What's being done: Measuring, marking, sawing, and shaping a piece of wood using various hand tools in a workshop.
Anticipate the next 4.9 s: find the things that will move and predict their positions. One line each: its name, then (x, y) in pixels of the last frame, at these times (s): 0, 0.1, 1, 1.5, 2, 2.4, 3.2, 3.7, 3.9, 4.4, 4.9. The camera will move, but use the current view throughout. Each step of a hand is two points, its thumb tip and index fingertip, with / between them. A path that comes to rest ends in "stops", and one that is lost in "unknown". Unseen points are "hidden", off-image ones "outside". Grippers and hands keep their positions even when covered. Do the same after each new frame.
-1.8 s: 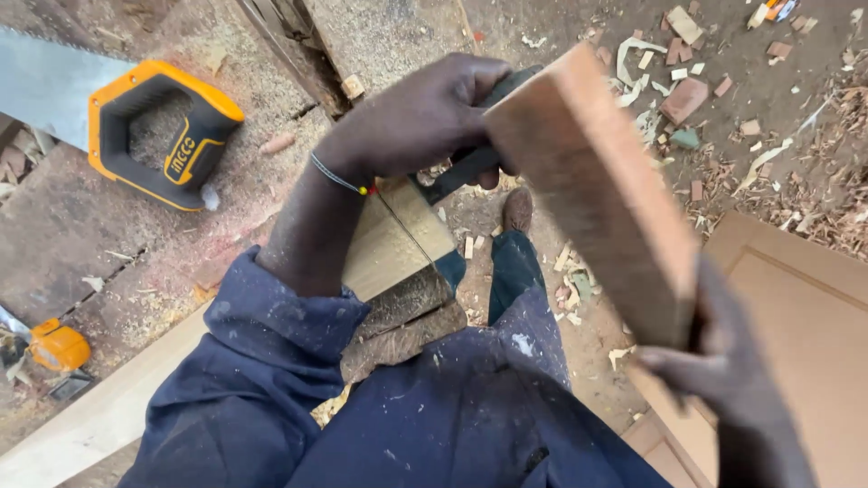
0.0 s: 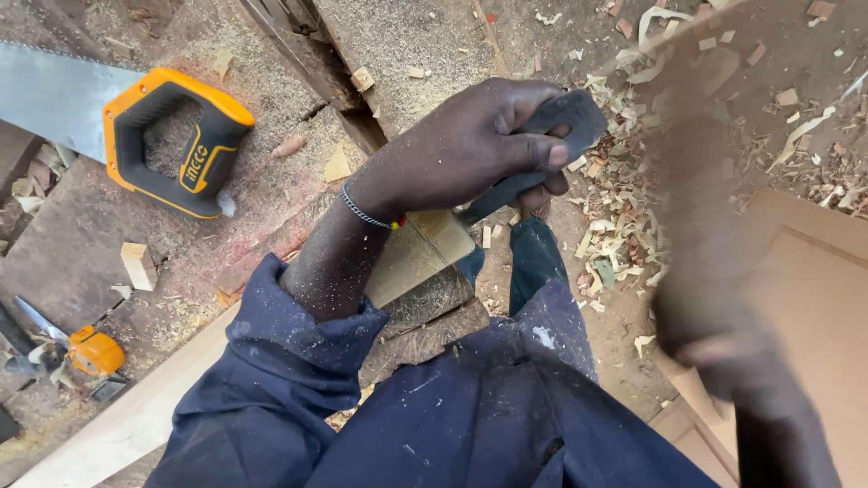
wooden block mallet: (698, 183) (642, 220) (667, 164) (750, 141) (633, 185) (606, 201) (684, 157) (787, 352) (636, 227) (647, 239) (300, 208)
slotted metal plane blade: (536, 160) (518, 180) (489, 101) (504, 112) (509, 128) (498, 140) (491, 139) (515, 138) (515, 168) (509, 193) (121, 204)
left hand: (562, 161)/(562, 161) (546, 185)/(537, 191) (522, 85)/(525, 75) (537, 102)/(540, 100) (550, 117)/(548, 125) (548, 120)/(545, 122) (509, 155)/(517, 153) (549, 126)/(557, 122) (557, 157)/(563, 159) (520, 226)/(522, 229) (35, 208)/(49, 194)
right hand: (722, 390)/(715, 356) (665, 364)/(634, 329) (655, 282)/(637, 248) (730, 264)/(708, 247) (631, 346)/(662, 235) (641, 354)/(634, 313) (660, 286)/(652, 245) (769, 305)/(805, 302) (667, 355)/(659, 335) (652, 379)/(644, 339) (394, 344)/(409, 240)

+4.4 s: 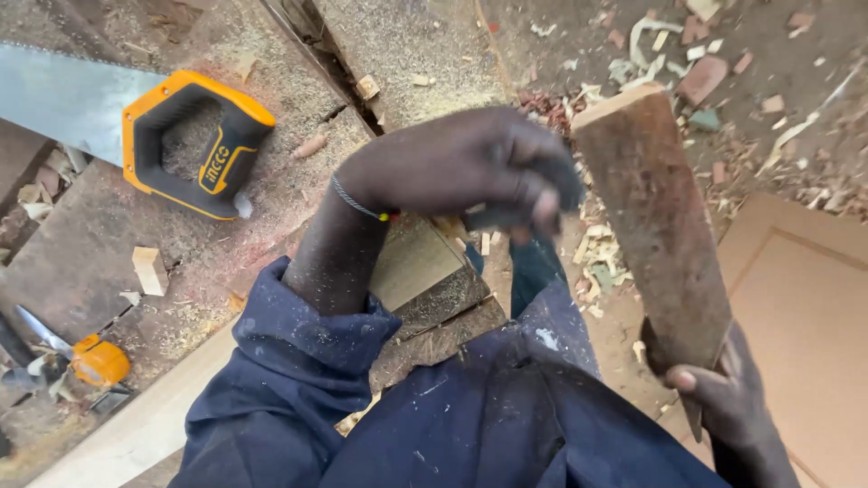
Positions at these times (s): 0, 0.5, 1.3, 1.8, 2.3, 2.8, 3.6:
wooden block mallet: (656, 237) (322, 209) (158, 287) stops
slotted metal plane blade: (532, 190) (138, 208) (101, 323) stops
hand saw with orange and black handle: (119, 115) (119, 115) outside (578, 344) (522, 298) (485, 237) (550, 331)
long pale wooden plank: (183, 393) (183, 393) (183, 410) (205, 414) (215, 382) stops
left hand: (547, 219)/(548, 223) (55, 213)/(68, 199) (504, 237)/(501, 182) (436, 274)/(349, 226) (443, 272)/(344, 231) (438, 265)/(348, 230) (437, 265)/(347, 219)
right hand: (670, 372)/(657, 334) (418, 341)/(433, 238) (147, 324)/(112, 313) outside (620, 464)/(625, 401) (563, 407)/(561, 347) outside/(662, 448)

